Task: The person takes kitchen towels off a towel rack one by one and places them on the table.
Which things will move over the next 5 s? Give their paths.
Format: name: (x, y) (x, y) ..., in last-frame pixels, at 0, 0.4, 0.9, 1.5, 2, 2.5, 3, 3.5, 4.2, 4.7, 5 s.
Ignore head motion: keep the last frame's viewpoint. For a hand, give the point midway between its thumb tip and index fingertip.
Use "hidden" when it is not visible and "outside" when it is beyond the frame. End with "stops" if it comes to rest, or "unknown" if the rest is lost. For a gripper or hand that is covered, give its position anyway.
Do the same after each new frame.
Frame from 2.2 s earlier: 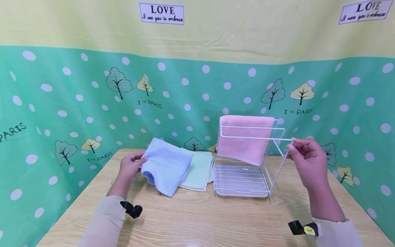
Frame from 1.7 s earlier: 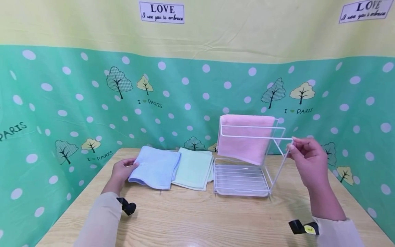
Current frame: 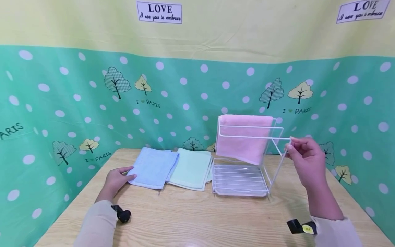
left hand: (130, 173) (130, 172) (131, 169) (139, 158) (145, 153) (150, 149) (159, 147) (170, 145) (183, 141) (189, 137) (195, 135)

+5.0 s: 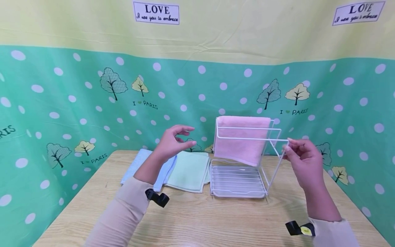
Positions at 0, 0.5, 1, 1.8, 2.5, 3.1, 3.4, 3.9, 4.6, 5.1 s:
pink towel: (241, 140) (241, 140) (241, 140) (241, 140) (241, 140) (241, 140) (242, 141) (240, 141) (241, 131) (233, 124)
left hand: (193, 136) (200, 129) (208, 124) (225, 114) (238, 116) (240, 121) (242, 120) (240, 120) (238, 108) (226, 102)

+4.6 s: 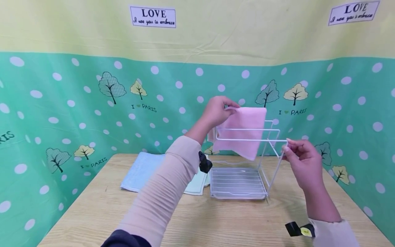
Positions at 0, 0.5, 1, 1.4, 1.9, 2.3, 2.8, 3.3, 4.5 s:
pink towel: (239, 132) (231, 125) (223, 116) (214, 108) (196, 100) (179, 109) (174, 125) (172, 134) (175, 159)
left hand: (236, 109) (223, 104) (207, 98) (193, 91) (171, 83) (155, 87) (152, 106) (149, 116) (151, 143)

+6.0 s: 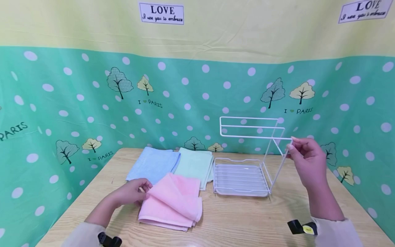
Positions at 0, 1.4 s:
left hand: (148, 194) (154, 173)

